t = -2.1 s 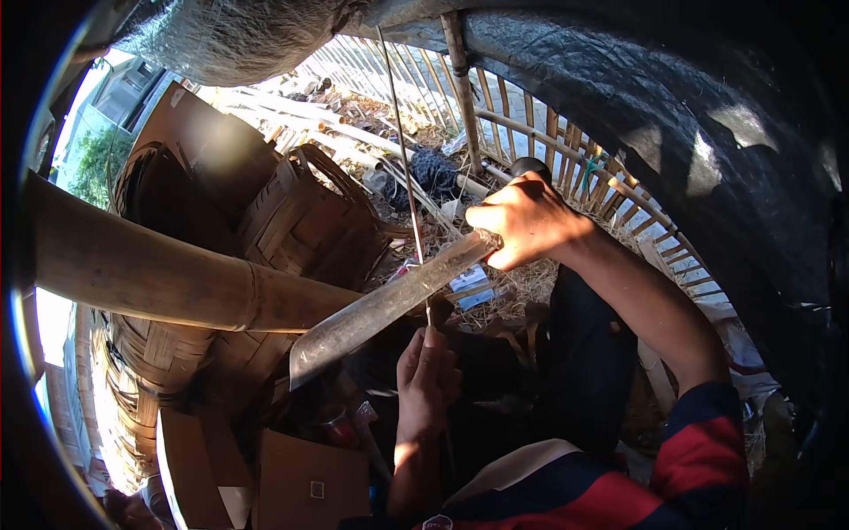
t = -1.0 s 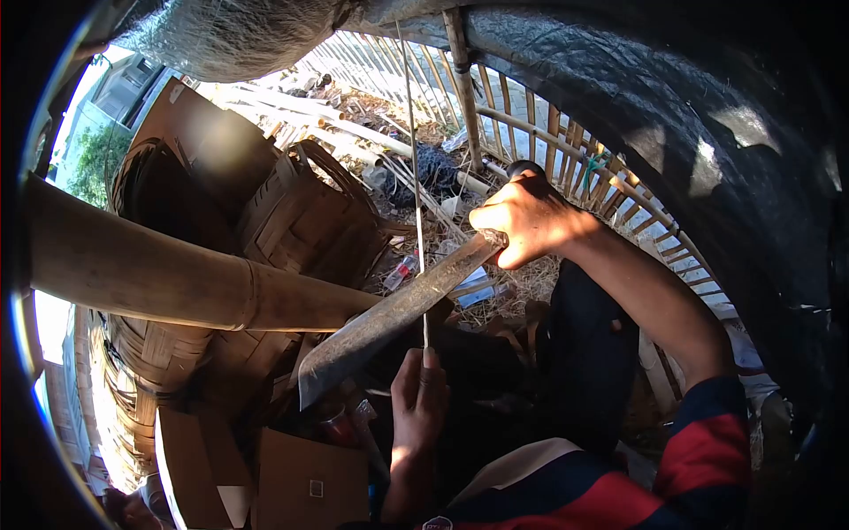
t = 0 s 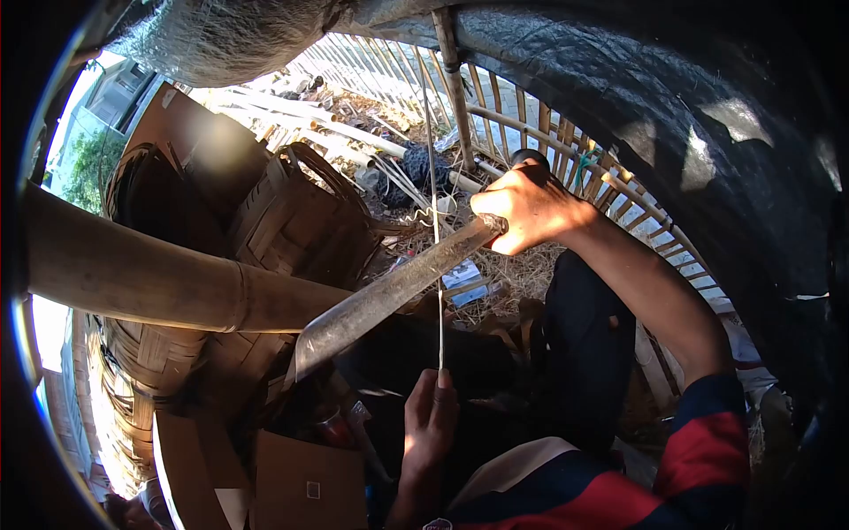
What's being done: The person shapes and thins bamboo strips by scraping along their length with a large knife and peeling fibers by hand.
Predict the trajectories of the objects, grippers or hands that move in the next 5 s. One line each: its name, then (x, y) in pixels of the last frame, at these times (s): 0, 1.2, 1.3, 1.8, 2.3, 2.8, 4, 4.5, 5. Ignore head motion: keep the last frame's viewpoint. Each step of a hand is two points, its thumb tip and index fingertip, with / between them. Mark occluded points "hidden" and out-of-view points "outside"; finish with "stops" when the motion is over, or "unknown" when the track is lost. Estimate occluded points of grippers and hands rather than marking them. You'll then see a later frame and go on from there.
large machete knife: (415, 274) (440, 182) (439, 196) (465, 134) (449, 154) (451, 201) (441, 84) (403, 314) (405, 353)
thin bamboo strip: (436, 232) (456, 248) (457, 255) (471, 265) (466, 264) (476, 264) (435, 257) (431, 252) (417, 250)
left hand: (442, 375)/(448, 392) (445, 410)/(451, 423) (443, 418)/(451, 430) (429, 462)/(430, 477) (432, 455)/(434, 465) (432, 451)/(432, 467) (413, 410)/(416, 410) (433, 348)/(443, 334) (426, 330)/(441, 336)
right hand: (496, 231)/(503, 212) (510, 191)/(518, 176) (513, 186)/(517, 170) (525, 161)/(537, 145) (523, 174)/(534, 170) (527, 190)/(531, 173) (512, 156)/(531, 156) (476, 276)/(484, 259) (464, 303)/(466, 285)

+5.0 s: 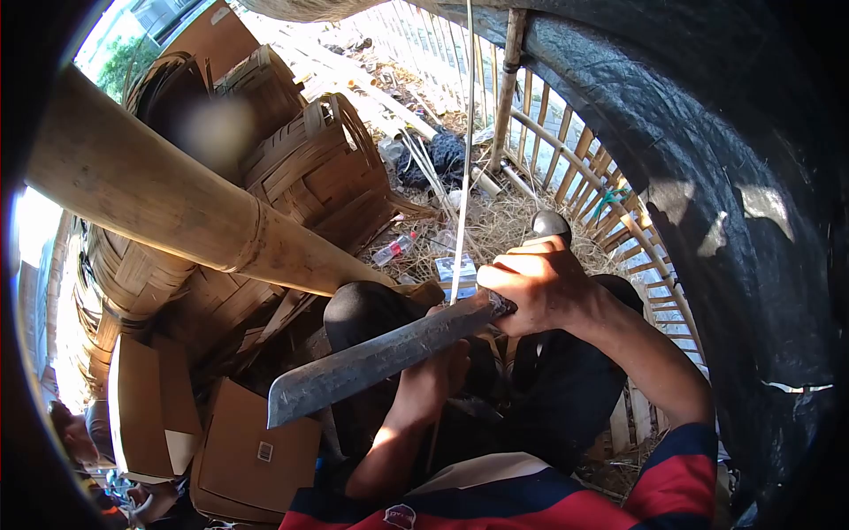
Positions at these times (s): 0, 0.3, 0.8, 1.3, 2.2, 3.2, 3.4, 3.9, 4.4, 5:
large machete knife: (418, 341) (420, 338) (425, 276) (426, 341) (478, 167) (508, 123) (469, 187) (469, 202) (484, 168) (420, 322)
thin bamboo strip: (460, 238) (462, 236) (440, 234) (465, 243) (453, 249) (468, 248) (473, 251) (486, 252) (466, 248) (467, 242)
left hand: (447, 322)/(461, 331) (448, 326)/(456, 345) (426, 326)/(433, 348) (445, 337)/(447, 360) (417, 373)/(417, 395) (418, 398)/(421, 415) (427, 382)/(429, 399) (440, 390)/(445, 406) (442, 356)/(453, 364) (456, 318)/(464, 325)
right hand: (490, 304)/(500, 287) (492, 304)/(497, 283) (523, 257)/(529, 240) (500, 296)/(502, 278) (556, 203)/(567, 196) (562, 181)/(572, 179) (549, 221)/(559, 215) (546, 224)/(552, 212) (551, 215)/(564, 215) (496, 288)/(500, 273)

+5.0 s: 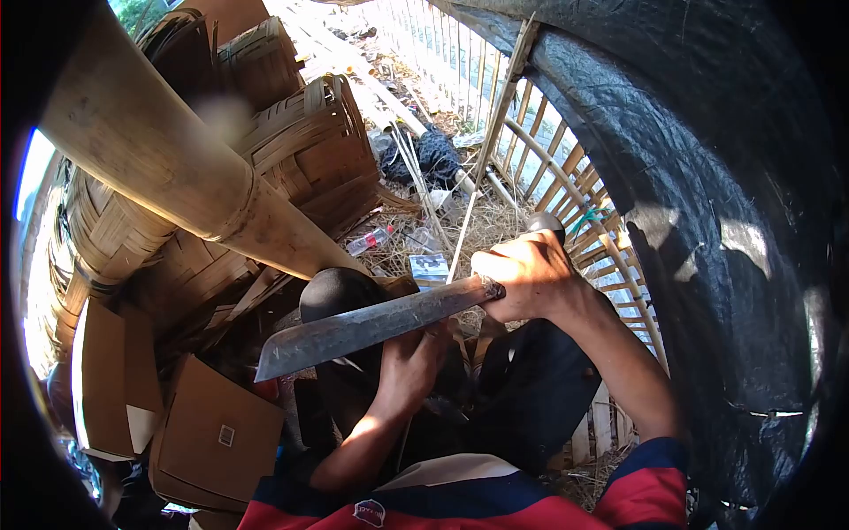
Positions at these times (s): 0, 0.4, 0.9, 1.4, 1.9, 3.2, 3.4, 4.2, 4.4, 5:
large machete knife: (405, 314) (423, 296) (437, 268) (425, 282) (421, 276) (461, 202) (432, 301) (453, 202) (424, 308) (422, 312)
thin bamboo strip: (462, 238) (456, 241) (470, 239) (459, 238) hidden (451, 246) (473, 250) (451, 257) (461, 252) (461, 257)
right hand: (484, 288)/(490, 273) (508, 273)/(512, 255) (522, 265)/(525, 244) (511, 262)/(519, 258) (504, 266)/(509, 252) (535, 227)/(545, 216) (510, 268)/(517, 264) (530, 235)/(539, 223) (505, 284)/(510, 268) (506, 288)/(504, 272)

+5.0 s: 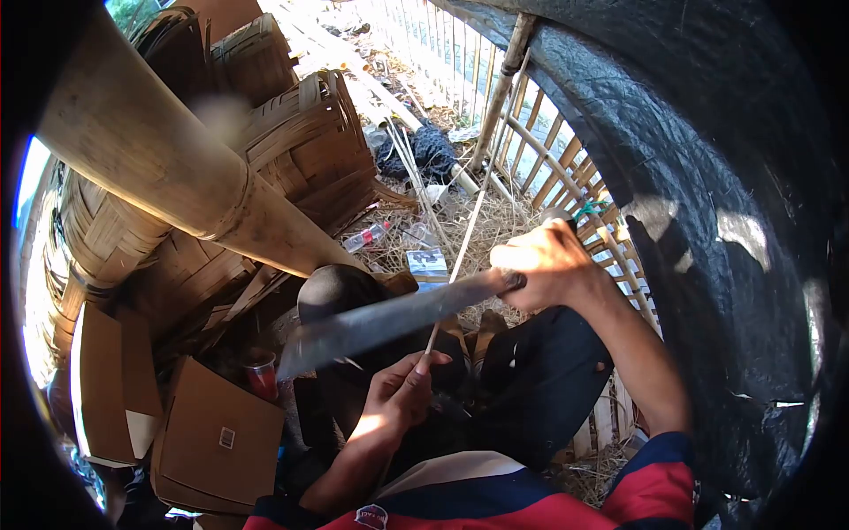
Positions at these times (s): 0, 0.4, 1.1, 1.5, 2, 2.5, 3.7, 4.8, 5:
large machete knife: (424, 307) (428, 272) (438, 261) (439, 281) (451, 209) (462, 181) (530, 97) (382, 276) (388, 319)
thin bamboo strip: (463, 250) (450, 240) (465, 241) (472, 245) (470, 256) (474, 253) (490, 274) (461, 251) (460, 245)
left hand: (426, 361)/(444, 364) (416, 361)/(438, 360) (425, 371)/(446, 369) (428, 377)/(448, 375) (423, 384)/(438, 386) (411, 399)/(425, 401) (389, 422)/(397, 432) (440, 313)/(449, 314) (430, 317)/(438, 317)
right hand: (509, 282)/(507, 266) (516, 265)/(519, 246) (524, 250)/(526, 231) (521, 254)/(521, 238) (530, 220)/(536, 203) (535, 202)/(547, 198) (534, 186)/(535, 189) (483, 291)/(500, 276) (463, 312)/(477, 287)

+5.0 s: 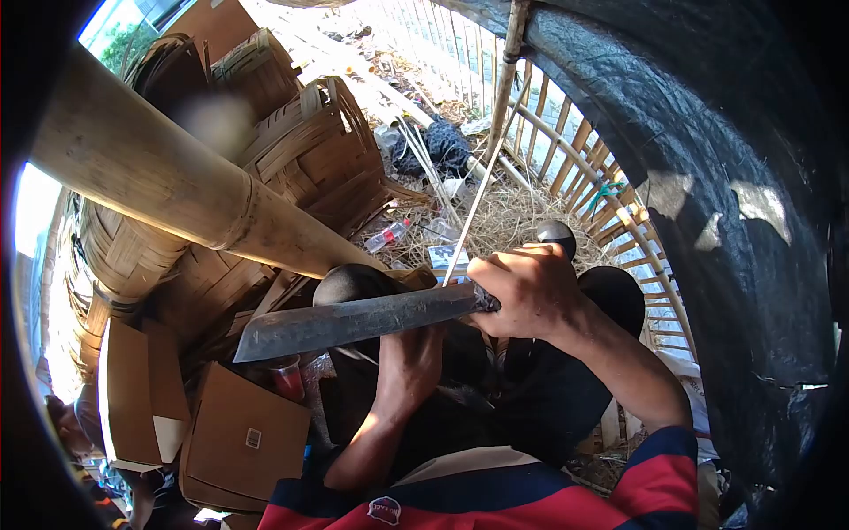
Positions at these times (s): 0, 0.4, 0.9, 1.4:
large machete knife: (395, 313) (409, 297) (453, 175) (441, 213)
thin bamboo strip: (463, 236) (458, 235) (443, 241) (448, 244)
left hand: (437, 309)/(446, 309) (431, 318)/(435, 318) (407, 344)/(416, 337) (415, 345)/(427, 346)
right hand: (470, 302)/(481, 276) (487, 290)/(488, 262) (538, 214)/(549, 202) (520, 231)/(528, 215)

